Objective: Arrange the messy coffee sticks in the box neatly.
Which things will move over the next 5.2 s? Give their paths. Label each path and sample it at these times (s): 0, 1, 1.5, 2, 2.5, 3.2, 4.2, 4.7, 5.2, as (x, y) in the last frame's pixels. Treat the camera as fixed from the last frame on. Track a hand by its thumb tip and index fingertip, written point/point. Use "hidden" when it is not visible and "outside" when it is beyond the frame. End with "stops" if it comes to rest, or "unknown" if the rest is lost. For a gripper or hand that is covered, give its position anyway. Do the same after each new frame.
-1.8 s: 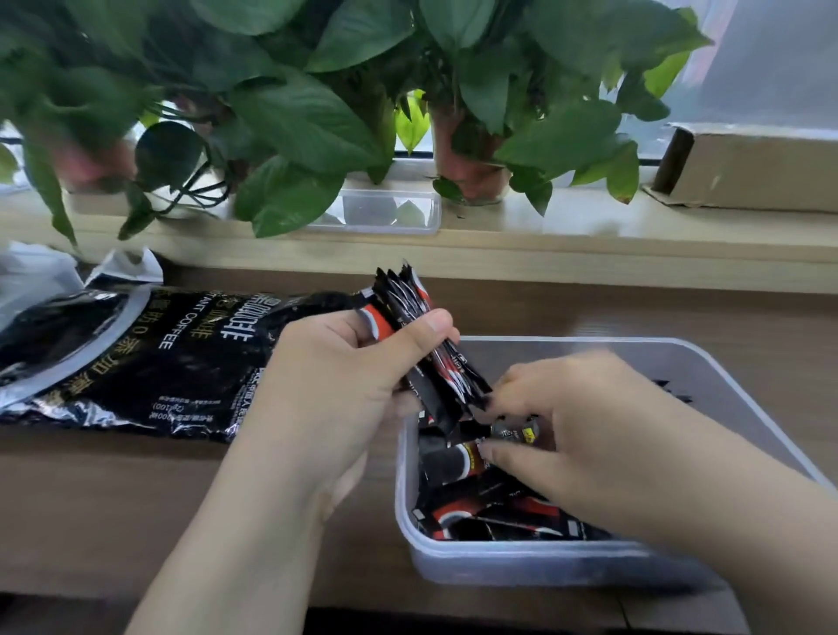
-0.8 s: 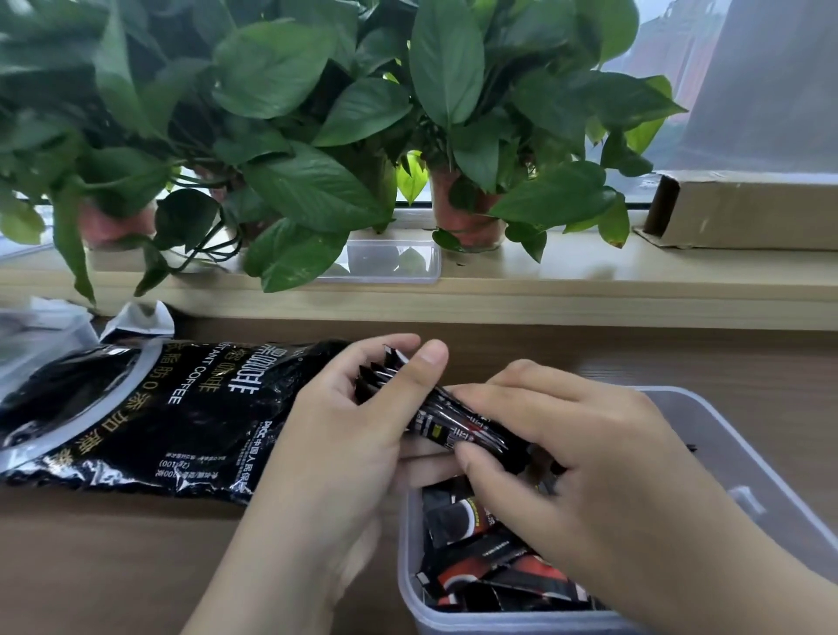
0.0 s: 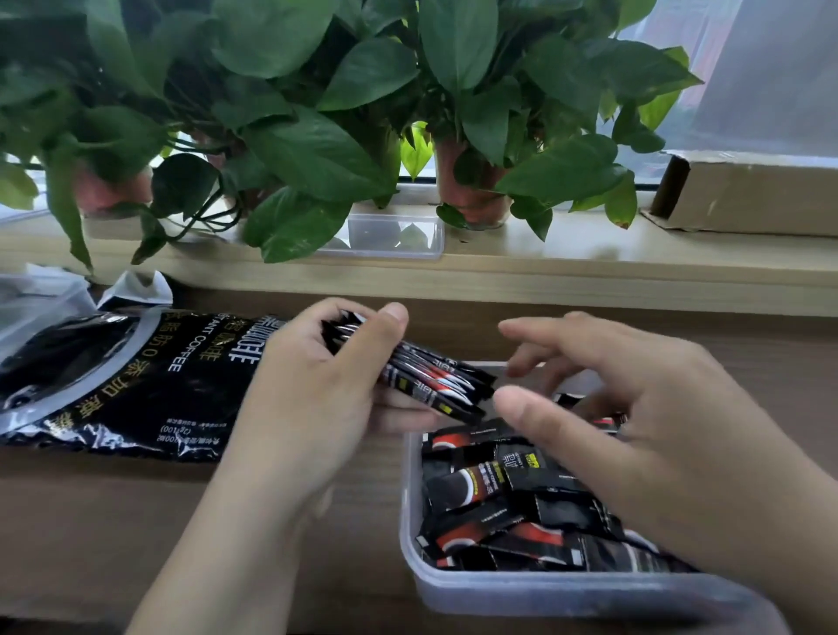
bundle of black-and-red coffee sticks: (409, 369) (368, 474) (369, 473) (371, 473) (347, 400) (455, 388) (492, 391) (531, 399) (627, 383)
single black coffee stick: hidden hidden hidden (518, 451) (493, 410) (479, 394) hidden hidden hidden
left hand: (401, 303)/(400, 337) (416, 410)/(387, 422) (411, 401)/(386, 415) (419, 404)/(385, 419) (377, 332)/(362, 352) (469, 309)/(458, 344) (503, 328)/(505, 370) (550, 333)/(510, 373) (463, 290)/(472, 326)
right hand: (498, 410)/(481, 342) (542, 469)/(509, 493) (462, 564)/(430, 457) (494, 468)/(464, 441) (496, 419)/(502, 432) (491, 362)/(493, 406) (470, 408)/(471, 346) (539, 451)/(549, 452) (605, 432)/(620, 433)

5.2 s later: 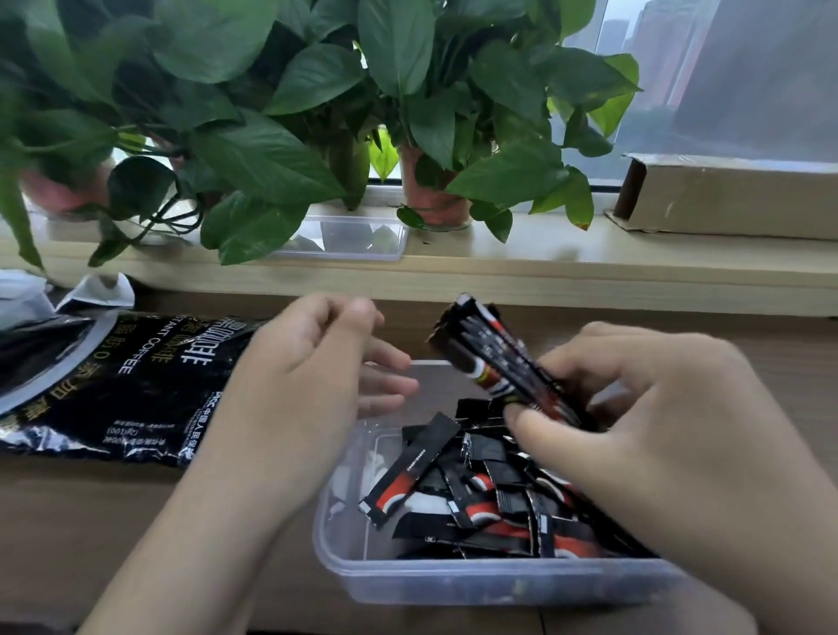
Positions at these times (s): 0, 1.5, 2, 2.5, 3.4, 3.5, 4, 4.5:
clear plastic box: (511, 484) (511, 484) (536, 483) (530, 484) (519, 485) (525, 487) (518, 481) (520, 481)
bundle of black-and-red coffee sticks: (524, 380) (695, 372) (513, 428) (385, 467) (382, 499) (387, 504) (392, 499) (394, 500)
left hand: (381, 292)/(394, 327) (370, 336)/(366, 345) (387, 372)/(391, 368) (372, 397)/(369, 387) (398, 438)/(428, 447) (404, 450)/(436, 457) (401, 444)/(420, 466) (392, 442)/(419, 464)
right hand: (501, 427)/(516, 428) (662, 415)/(663, 391) unknown

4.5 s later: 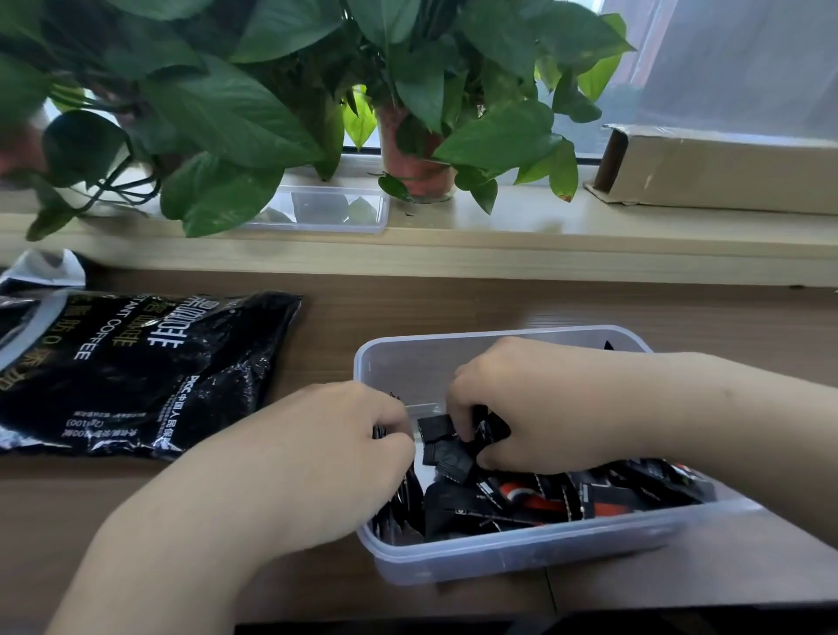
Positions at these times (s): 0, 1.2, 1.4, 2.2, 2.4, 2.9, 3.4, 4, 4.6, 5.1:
clear plastic box: (530, 452) (554, 457) stops
bundle of black-and-red coffee sticks: (399, 478) (398, 493) (398, 492) (417, 483) stops
bundle of black-and-red coffee sticks: (487, 426) (493, 432) (489, 423) (575, 305) (608, 283) (590, 322) (521, 349) (484, 332) (442, 317) (523, 370)
left hand: (393, 419)/(420, 441) (387, 418)/(414, 448) (387, 421)/(417, 450) (374, 308)/(398, 329) (493, 319)/(492, 333) (475, 357)/(476, 354) (518, 398)/(497, 360) (551, 356)/(473, 347) (475, 317)/(442, 327) (556, 372)/(505, 364)
right hand: (470, 455)/(455, 434) (497, 458)/(447, 462) (479, 458)/(451, 454) (548, 297)/(534, 270) (612, 278)/(604, 262) (571, 321)/(572, 338) (505, 358)/(533, 386) (502, 353)/(485, 333) (498, 374)/(457, 340) (617, 257)/(576, 260)

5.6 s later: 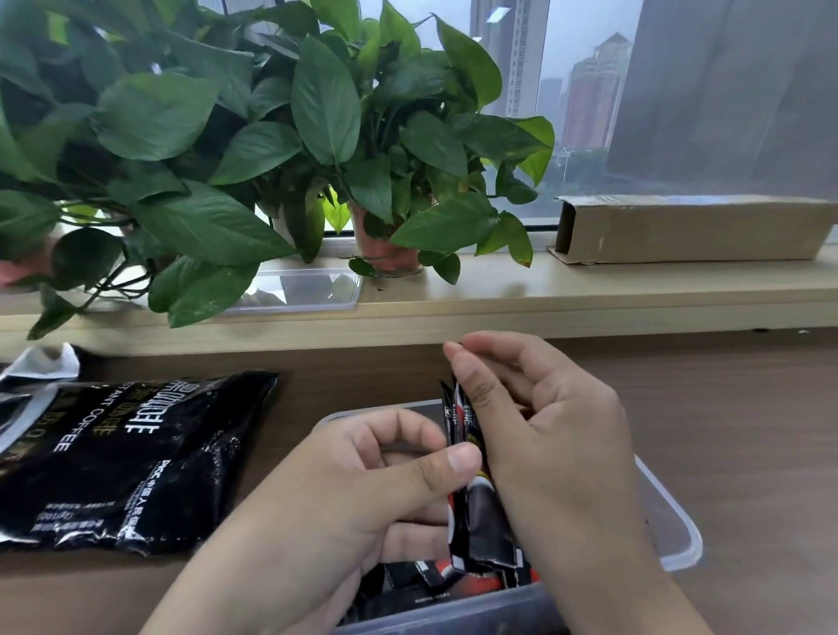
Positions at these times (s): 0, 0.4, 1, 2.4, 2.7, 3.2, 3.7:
clear plastic box: (498, 524) (498, 524) (498, 524) (498, 524) (498, 524) (498, 524) (475, 516)
bundle of black-and-red coffee sticks: (474, 471) (396, 413) (396, 426) (379, 445) (461, 407) (436, 467) (381, 521)
left hand: (494, 473)/(461, 461) (428, 426)/(396, 423) (360, 371)/(379, 361) (392, 387)/(399, 409) (295, 444)/(350, 435) (351, 511)/(354, 549) (337, 493)/(361, 516)
right hand: (456, 357)/(461, 338) (428, 400)/(396, 404) (418, 446)/(375, 391) (388, 464)/(406, 466) (460, 432)/(476, 443) (432, 478)/(465, 483) (366, 509)/(415, 508)

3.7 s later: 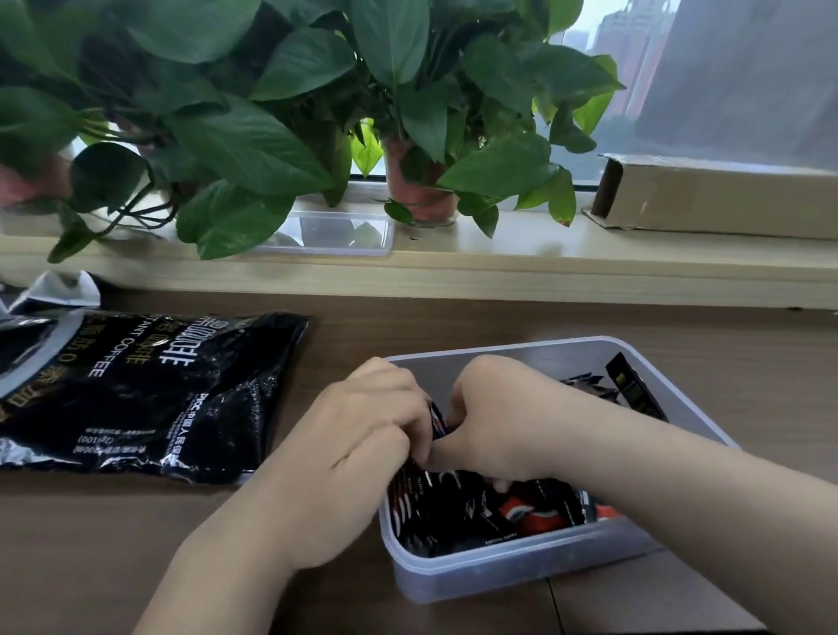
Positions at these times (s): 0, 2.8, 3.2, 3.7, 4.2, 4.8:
clear plastic box: (550, 465) (550, 461) (552, 466) (574, 459) stops
bundle of black-and-red coffee sticks: (412, 495) hidden hidden (424, 478) stops
bundle of black-and-red coffee sticks: hidden (542, 411) (548, 400) (568, 328) (491, 351) (444, 321)
left hand: (398, 435)/(421, 459) (445, 474)/(501, 490) (449, 468)/(489, 490) (468, 389)/(496, 377) (484, 354)/(490, 342) (420, 300)/(389, 314)
right hand: (419, 454)/(470, 455) (574, 408)/(525, 400) (573, 389)/(551, 408) (571, 355)/(588, 382) (476, 383)/(488, 425) (543, 301)/(523, 294)

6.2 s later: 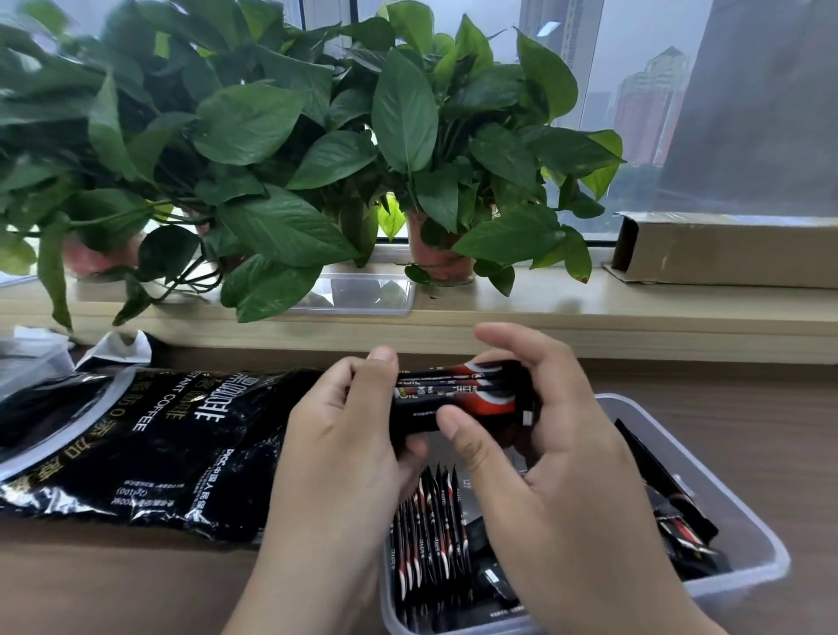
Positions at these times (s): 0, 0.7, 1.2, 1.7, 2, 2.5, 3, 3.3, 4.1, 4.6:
clear plastic box: (570, 524) (570, 524) (570, 524) (570, 524) (570, 524) (549, 543) (555, 541) (550, 532) stops
bundle of black-and-red coffee sticks: (412, 537) (412, 537) (412, 537) (412, 537) (412, 537) (427, 605) (430, 610) (435, 609) (422, 583) (434, 609)
bundle of black-and-red coffee sticks: (448, 526) (448, 526) (448, 526) (448, 526) (448, 526) (458, 585) (459, 591) (463, 587) (454, 569) (469, 591)
bundle of black-and-red coffee sticks: (452, 398) (453, 412) (440, 426) (476, 452) (537, 410) (556, 454) (493, 494) (479, 507) (478, 548) (492, 566)
left hand: (385, 343)/(411, 398) (404, 342)/(433, 431) (391, 364)/(377, 439) (429, 371)/(396, 457) (369, 365)/(421, 378) (458, 526)/(485, 547) (470, 515)/(471, 551) (471, 518)/(465, 548) (429, 507)/(454, 522) (472, 511)/(495, 526)
right hand: (438, 405)/(466, 328) (486, 367)/(463, 390) (455, 474)/(455, 403) (476, 468)/(464, 441) (534, 448)/(535, 435) (551, 466)/(571, 486) (490, 513)/(514, 511) (469, 514)/(505, 508) (449, 524)/(493, 540) (508, 471)/(480, 487)

